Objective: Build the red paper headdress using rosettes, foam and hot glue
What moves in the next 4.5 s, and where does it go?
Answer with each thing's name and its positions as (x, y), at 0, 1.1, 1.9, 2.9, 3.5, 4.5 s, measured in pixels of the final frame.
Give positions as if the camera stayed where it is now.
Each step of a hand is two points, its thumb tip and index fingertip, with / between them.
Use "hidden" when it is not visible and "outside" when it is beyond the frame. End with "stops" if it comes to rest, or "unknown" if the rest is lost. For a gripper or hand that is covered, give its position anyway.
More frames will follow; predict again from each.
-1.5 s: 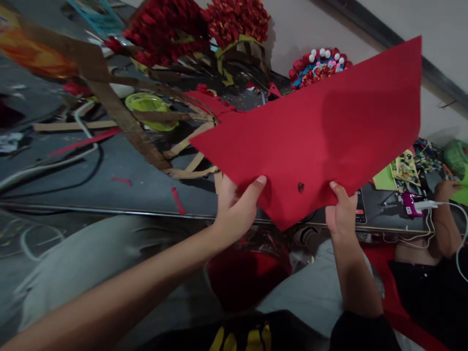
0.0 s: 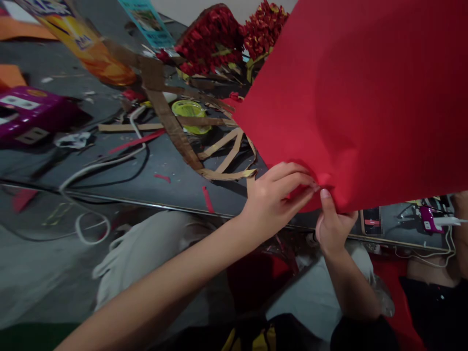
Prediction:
large red paper sheet: (362, 102) (372, 121) (377, 133) (388, 134) (382, 161) (374, 157)
right hand: (320, 192)/(323, 188) (324, 187)/(337, 178) (321, 189)/(341, 175) (322, 192)/(335, 177) (321, 192)/(327, 183) (329, 193)/(329, 182)

